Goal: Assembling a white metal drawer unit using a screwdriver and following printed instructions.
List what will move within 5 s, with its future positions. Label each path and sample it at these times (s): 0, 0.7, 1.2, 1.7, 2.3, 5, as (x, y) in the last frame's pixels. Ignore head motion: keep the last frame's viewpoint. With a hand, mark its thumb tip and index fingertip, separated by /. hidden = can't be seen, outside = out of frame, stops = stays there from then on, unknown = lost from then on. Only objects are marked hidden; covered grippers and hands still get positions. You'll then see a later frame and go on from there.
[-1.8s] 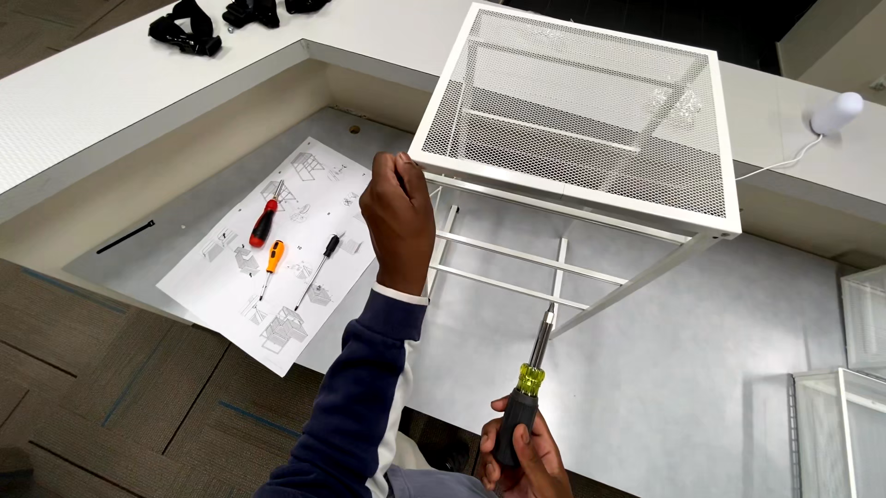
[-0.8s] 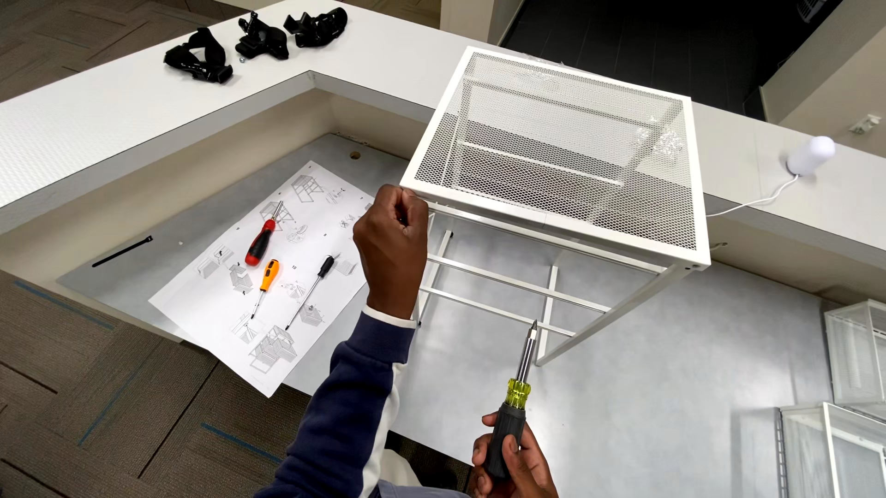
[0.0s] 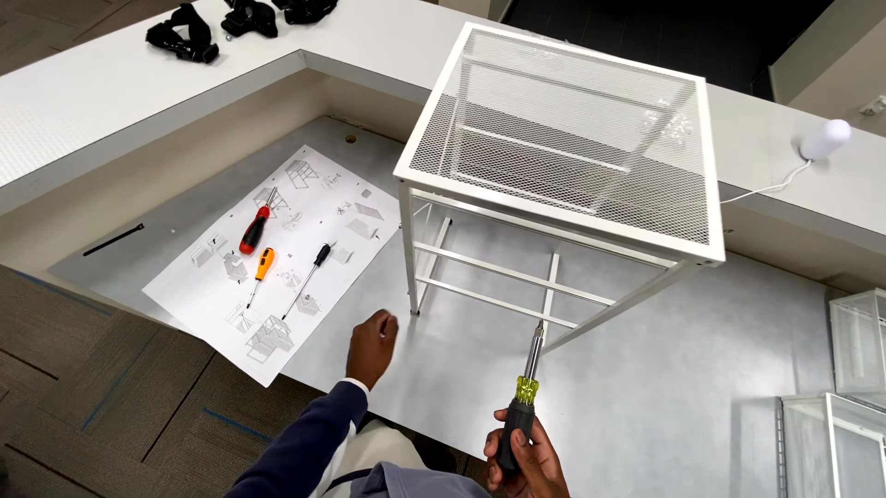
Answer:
black and yellow-green screwdriver: (525, 396) (477, 381) (464, 375) (607, 388) (600, 289) (610, 93)
white metal drawer frame with mesh top: (554, 177) (554, 177) (554, 177) (554, 177) (559, 177) (511, 242)
left hand: (394, 317)/(392, 333) (309, 308)/(314, 317) (319, 298)/(315, 304) (421, 146)/(423, 154) (469, 29)/(496, 71) unknown
right hand: (515, 431)/(497, 417) (469, 412)/(459, 400) (450, 403)/(440, 393) (561, 369)/(559, 385) (559, 257)/(585, 257) (608, 121)/(594, 130)

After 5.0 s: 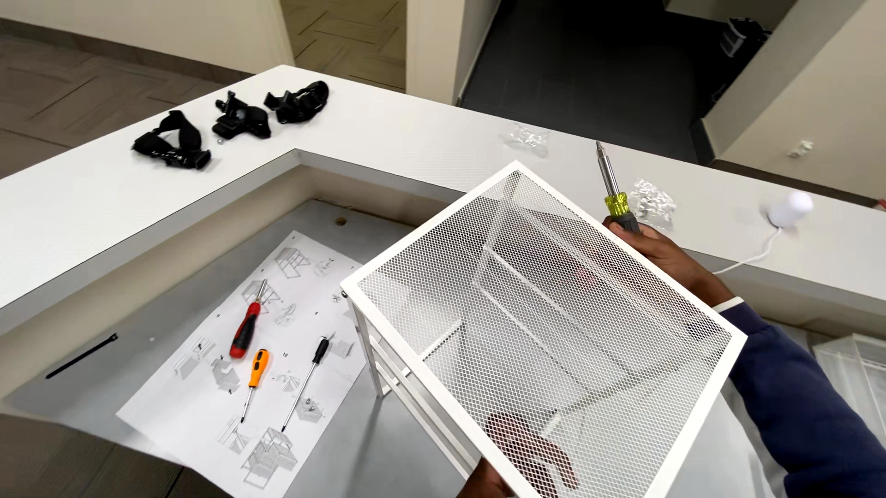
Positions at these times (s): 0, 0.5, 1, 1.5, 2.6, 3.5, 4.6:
black and yellow-green screwdriver: (616, 202) (596, 183) (630, 161) (788, 356) outside outside outside
white metal drawer frame with mesh top: (533, 346) (534, 332) (541, 332) (544, 319) stops
small metal screw: hidden hidden hidden (731, 460) (731, 460) (727, 443) (728, 443)
right hand: (617, 227)/(604, 235) (603, 203)/(589, 215) (618, 179)/(619, 192) (781, 368)/(759, 365) outside outside outside

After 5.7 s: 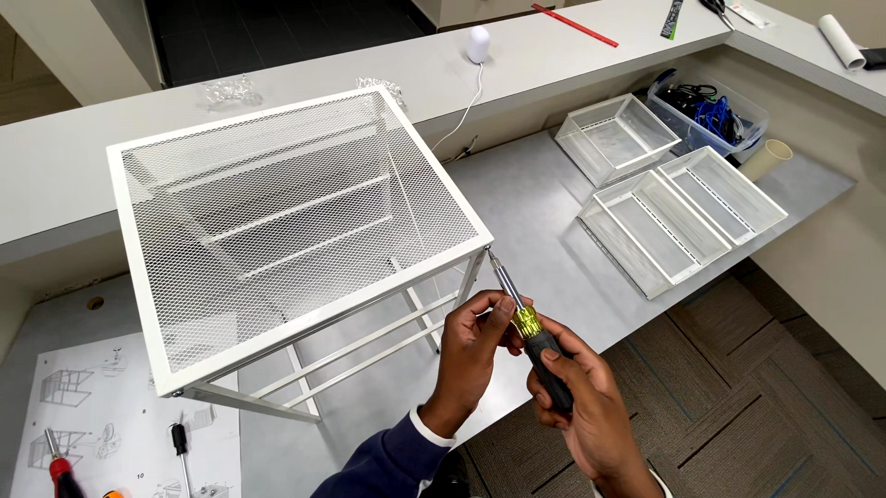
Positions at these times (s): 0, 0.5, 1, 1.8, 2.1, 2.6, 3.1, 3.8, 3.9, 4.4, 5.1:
black and yellow-green screwdriver: (530, 329) (529, 318) (524, 298) (527, 268) (527, 263) (535, 257) (533, 263) (536, 275) (532, 281) (531, 288) (522, 301)
white metal drawer frame with mesh top: (305, 260) (305, 260) (305, 260) (305, 260) (300, 231) (299, 233) (295, 238) (278, 247) (275, 248) (263, 251) (251, 257)
small metal screw: (489, 248) (488, 242) (489, 222) (487, 200) (485, 198) (482, 199) (484, 204) (486, 214) (487, 217) (487, 221) (486, 231)
left hand: (510, 300)/(527, 311) (510, 283)/(523, 299) (507, 261)/(521, 270) (513, 238)/(519, 238) (469, 229)/(462, 231) (496, 217)/(491, 209) (488, 219)/(483, 200) (485, 226)/(483, 210) (479, 228)/(487, 224) (473, 238)/(486, 248) (472, 248)/(487, 259)
right hand: (544, 353)/(529, 313) (555, 335)/(528, 319) (566, 333)/(512, 330) (561, 299)/(546, 292) (561, 286)/(542, 280) (543, 289)/(551, 255) (541, 287)/(542, 260) (534, 299)/(549, 270) (564, 284)/(538, 284) (540, 299)/(548, 280) (542, 303)/(528, 314)

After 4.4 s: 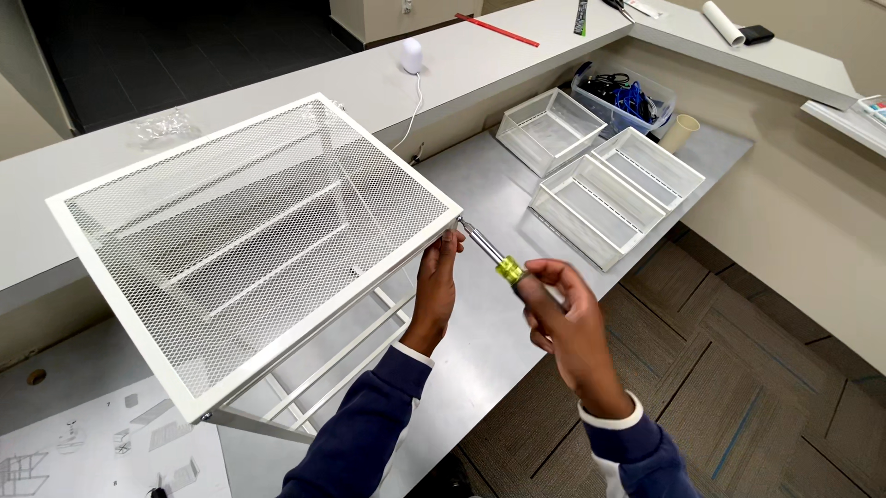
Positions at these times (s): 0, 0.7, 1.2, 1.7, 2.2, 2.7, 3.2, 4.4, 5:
black and yellow-green screwdriver: (512, 273) (507, 286) (511, 288) (514, 291) (514, 298) (522, 298) (525, 304) (518, 326) (520, 327)
white metal drawer frame with mesh top: (263, 274) (256, 280) (256, 283) (255, 287) (255, 291) (260, 288) stops
small metal screw: (460, 219) (460, 228) (461, 233) (458, 238) (458, 241) (462, 245) (465, 249) (467, 260) (467, 261)
left hand: (449, 236)/(462, 244) (450, 246)/(464, 254) (446, 248)/(464, 255) (445, 254)/(464, 260) (442, 258)/(462, 263) (447, 260)/(467, 264) (450, 264)/(471, 263) (447, 276)/(471, 275) (446, 278)/(470, 275)
right hand: (523, 280)/(526, 263) (526, 284)/(513, 297) (530, 296)/(519, 306) (531, 291)/(528, 308) (537, 301)/(517, 303) (555, 301)/(543, 285) (538, 324)/(543, 297) (520, 345)/(527, 326) (523, 359)/(536, 325)

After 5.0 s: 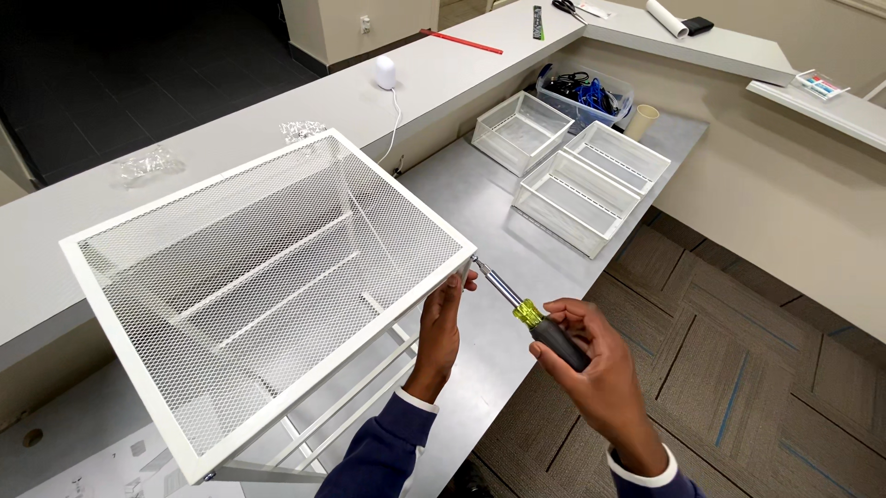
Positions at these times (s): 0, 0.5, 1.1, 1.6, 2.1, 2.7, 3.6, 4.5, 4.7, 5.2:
black and yellow-green screwdriver: (530, 315) (527, 322) (524, 339) (517, 318) (503, 311) (485, 282) (489, 291) (501, 344) (498, 393) (456, 442)
white metal drawer frame with mesh top: (277, 315) (276, 318) (285, 313) (321, 288) stops
left hand: (452, 280)/(473, 274) (451, 286)/(472, 280) (461, 299)/(471, 280) (485, 292)/(473, 297) (478, 273)/(478, 270) (479, 269)/(478, 279) (477, 271)/(477, 283) (411, 401)/(425, 409) (373, 461)/(388, 463) outside
right hand: (538, 345)/(545, 312) (554, 320)/(534, 324) (520, 354)/(528, 328) (500, 315)/(491, 318) (487, 313)/(482, 318) (466, 281)/(464, 286) (465, 288)/(469, 296) (484, 341)/(490, 350) (484, 400)/(489, 405) (446, 457)/(443, 463)

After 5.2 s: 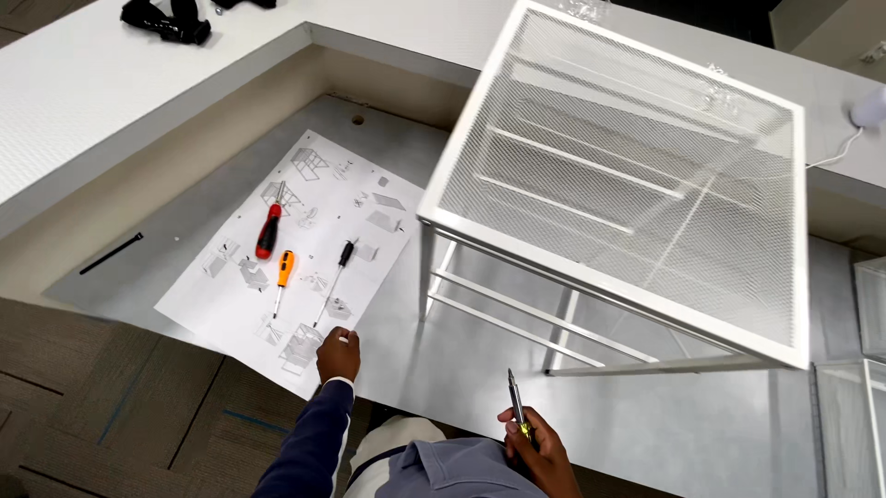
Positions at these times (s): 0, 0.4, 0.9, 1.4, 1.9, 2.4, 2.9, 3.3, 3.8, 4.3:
black and yellow-green screwdriver: (525, 429) (474, 422) (456, 434) (486, 409) (507, 436) (488, 414) (497, 412) (499, 400) (543, 408) (555, 415)
white metal drawer frame with mesh top: (616, 208) (616, 208) (616, 208) (616, 208) (616, 208) (616, 208) (634, 224) (632, 221) (662, 221) (668, 223)
small metal screw: hidden (391, 199) (391, 199) (391, 199) (391, 199) (481, 273) (486, 274) (492, 270) (529, 264) (546, 274)
left hand: (352, 331)/(353, 338) (331, 317)/(330, 327) (397, 313)/(394, 291) (446, 318)/(453, 280) (476, 324)/(496, 293) (491, 305)/(520, 282) (498, 322)/(526, 288) (505, 334)/(524, 283) (542, 311)/(533, 313) (552, 317)/(533, 316)
right hand: (507, 424)/(499, 424) (470, 414)/(453, 419) (456, 433)/(440, 416) (500, 421)/(483, 387) (497, 460)/(536, 408) (480, 440)/(511, 385) (523, 436)/(465, 398) (509, 422)/(481, 397) (541, 422)/(526, 419) (525, 413)/(546, 427)

